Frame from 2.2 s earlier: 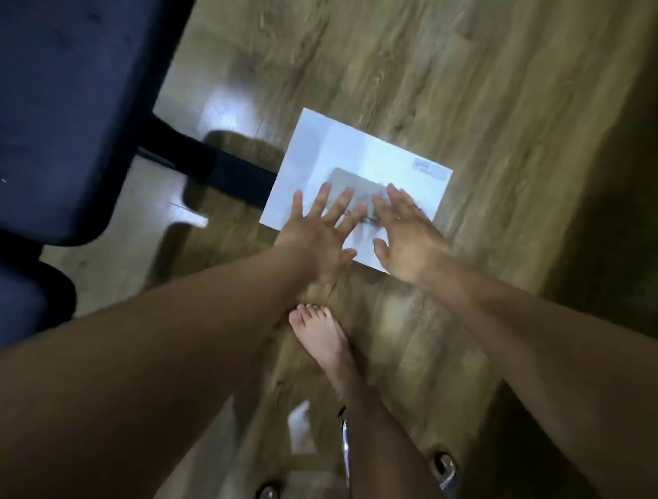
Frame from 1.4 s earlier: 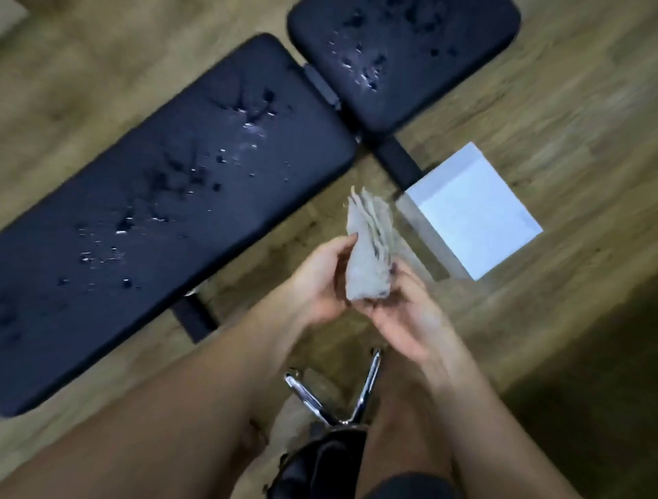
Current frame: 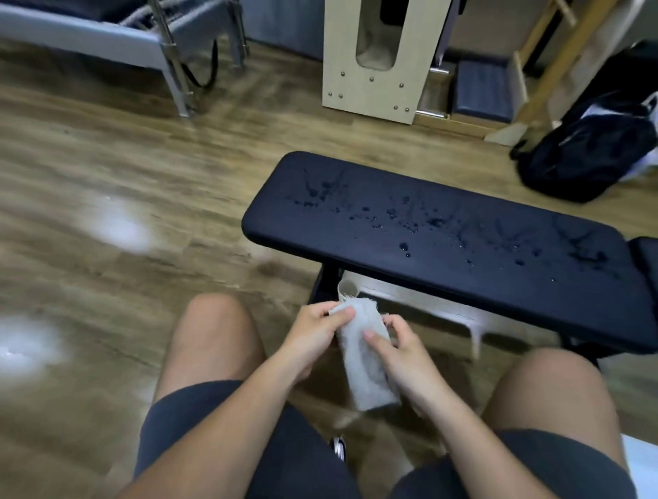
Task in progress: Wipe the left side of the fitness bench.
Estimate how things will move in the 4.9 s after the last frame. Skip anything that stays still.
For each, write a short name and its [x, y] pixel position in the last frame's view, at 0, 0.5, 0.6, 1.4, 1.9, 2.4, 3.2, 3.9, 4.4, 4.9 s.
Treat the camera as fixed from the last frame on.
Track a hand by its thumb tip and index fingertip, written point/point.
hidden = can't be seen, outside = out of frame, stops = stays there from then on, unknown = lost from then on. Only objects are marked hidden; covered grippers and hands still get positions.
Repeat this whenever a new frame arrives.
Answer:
small light gray towel: [364, 354] [375, 381] [374, 380] [278, 213] [283, 175] [290, 163] [274, 167] [255, 208] [268, 180] [256, 202]
left hand: [352, 311]/[361, 314] [364, 343]/[363, 342] [360, 340]/[361, 339] [251, 215]/[253, 216] [261, 221]/[252, 206] [313, 200]/[306, 188] [233, 285]/[230, 286] [225, 279]/[227, 290] [223, 276]/[225, 284] [232, 274]/[234, 283]
right hand: [364, 326]/[363, 320] [371, 355]/[376, 329] [365, 357]/[375, 318] [271, 217]/[273, 210] [272, 183]/[273, 183] [277, 162]/[280, 165] [260, 174]/[272, 175] [247, 199]/[256, 204] [257, 186]/[267, 183] [241, 192]/[252, 196]

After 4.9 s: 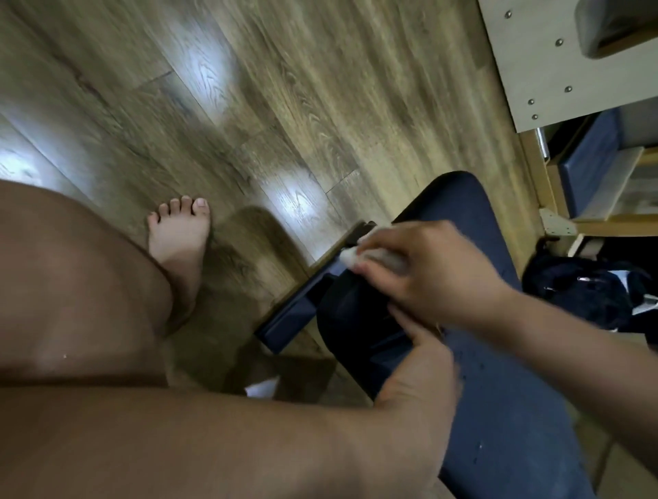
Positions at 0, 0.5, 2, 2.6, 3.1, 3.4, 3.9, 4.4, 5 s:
small light gray towel: [372, 256] [415, 283] [377, 345] [341, 302] [313, 337] [380, 393] [406, 367] [415, 329] [437, 306]
left hand: [213, 209]/[206, 217] [412, 242]/[402, 232] [479, 195]/[437, 234] [447, 184]/[417, 221] [406, 221]/[400, 251] [407, 221]/[409, 259] [431, 207]/[405, 242] [408, 236]/[381, 238] [400, 236]/[374, 235]
right hand: [373, 238]/[373, 233] [378, 309]/[370, 303] [369, 345]/[373, 324] [328, 331]/[334, 309] [310, 376]/[308, 365] [379, 437]/[383, 430] [395, 385]/[396, 372] [424, 335]/[424, 320] [440, 309]/[438, 298]

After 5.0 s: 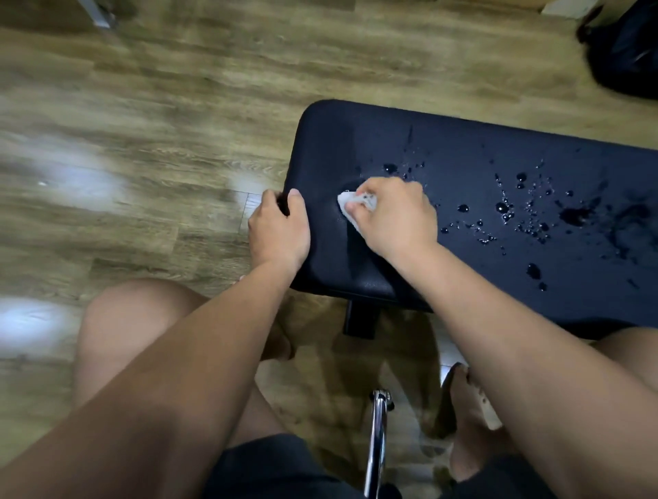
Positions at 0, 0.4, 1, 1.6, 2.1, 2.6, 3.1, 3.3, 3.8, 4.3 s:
small light gray towel: [355, 205] [399, 288] [398, 259] [394, 246] [378, 244] [348, 113] [345, 201] [358, 112] [352, 242] [358, 224]
left hand: [286, 190]/[286, 204] [287, 191]/[287, 205] [288, 191]/[287, 206] [288, 192]/[288, 206] [289, 191]/[289, 206] [290, 191]/[291, 205] [290, 192]/[290, 206] [291, 191]/[290, 204] [295, 194]/[284, 189] [302, 194]/[286, 183]
right hand: [353, 205]/[356, 199] [388, 274]/[389, 263] [388, 248]/[390, 243] [387, 227]/[389, 226] [379, 251]/[382, 245] [363, 118]/[356, 120] [351, 196]/[354, 193] [367, 101]/[368, 108] [353, 218]/[361, 216] [358, 228]/[359, 224]

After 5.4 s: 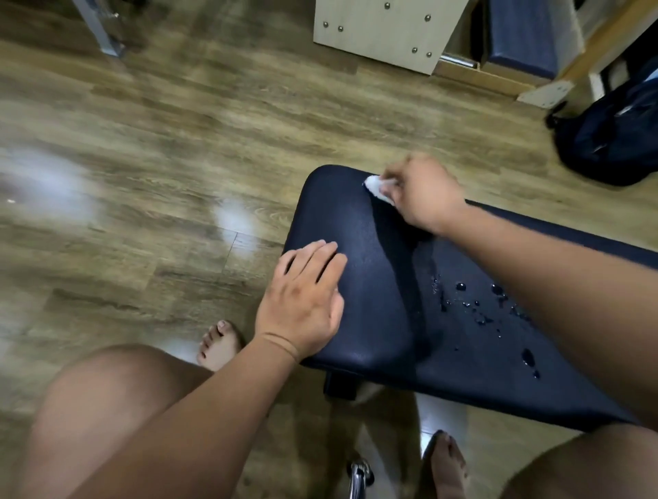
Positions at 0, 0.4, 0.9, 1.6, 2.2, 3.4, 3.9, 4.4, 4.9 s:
small light gray towel: [381, 189] [376, 178] [379, 185] [443, 211] [387, 279] [442, 370] [461, 403] [324, 388] [369, 388]
left hand: [330, 285]/[335, 258] [329, 287]/[334, 261] [327, 285]/[332, 261] [328, 284]/[333, 261] [327, 283]/[333, 260] [357, 302]/[337, 261] [372, 303]/[354, 233] [370, 303]/[358, 244] [372, 309]/[357, 268]
right hand: [382, 180]/[381, 180] [353, 161]/[356, 167] [347, 160]/[355, 170] [415, 182]/[421, 192] [388, 264]/[385, 263] [416, 373]/[420, 359] [468, 406]/[482, 397] [352, 379]/[353, 379] [370, 389]/[386, 386]

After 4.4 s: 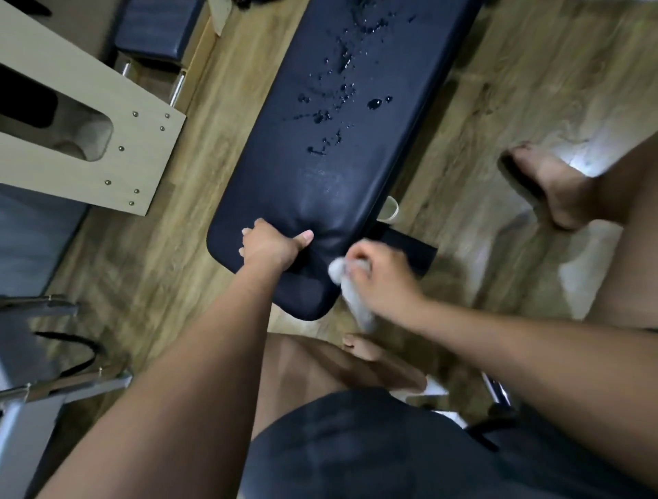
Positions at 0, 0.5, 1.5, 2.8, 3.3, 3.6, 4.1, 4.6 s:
small light gray towel: [352, 285] [365, 248] [442, 67] [508, 146] [475, 197] [479, 200] [435, 174] [408, 130]
left hand: [312, 230]/[270, 228] [314, 230]/[282, 234] [310, 233]/[271, 231] [332, 214]/[296, 222] [326, 224]/[302, 228] [327, 219]/[305, 224] [327, 217]/[302, 232] [333, 219]/[304, 221]
right hand: [350, 262]/[350, 261] [365, 248]/[366, 235] [446, 75]/[442, 67] [422, 90]/[456, 102] [484, 206]/[471, 192] [475, 204]/[470, 205] [450, 169]/[422, 161] [412, 167]/[402, 148]

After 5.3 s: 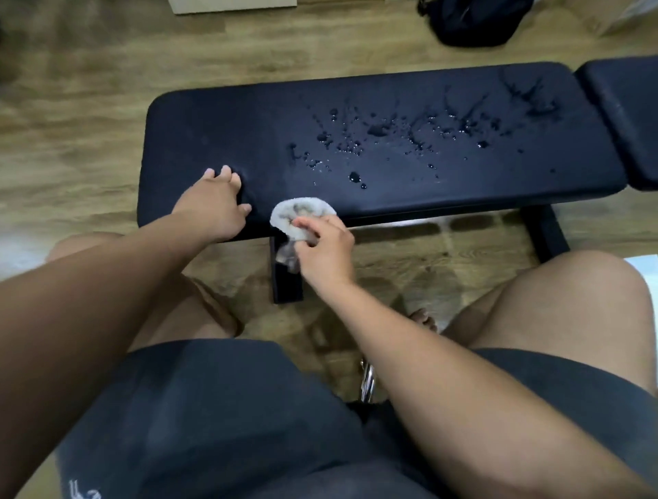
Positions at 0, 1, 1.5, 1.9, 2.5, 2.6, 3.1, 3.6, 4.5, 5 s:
small light gray towel: [299, 223] [466, 202] [407, 207] [605, 187] [628, 188] [583, 197] [454, 196] [320, 203] [304, 203] [520, 161]
left hand: [243, 202]/[230, 184] [341, 246]/[329, 204] [347, 239]/[324, 224] [351, 241]/[323, 211] [351, 240]/[321, 216] [342, 241]/[321, 214] [281, 215]/[287, 192] [261, 208]/[245, 194] [262, 218]/[244, 188] [262, 218]/[244, 190]
right hand: [304, 243]/[296, 222] [465, 213]/[459, 202] [390, 225]/[392, 218] [585, 193]/[605, 189] [616, 193]/[608, 186] [577, 204]/[571, 192] [480, 204]/[471, 182] [328, 224]/[316, 216] [292, 234]/[281, 222] [524, 186]/[518, 182]

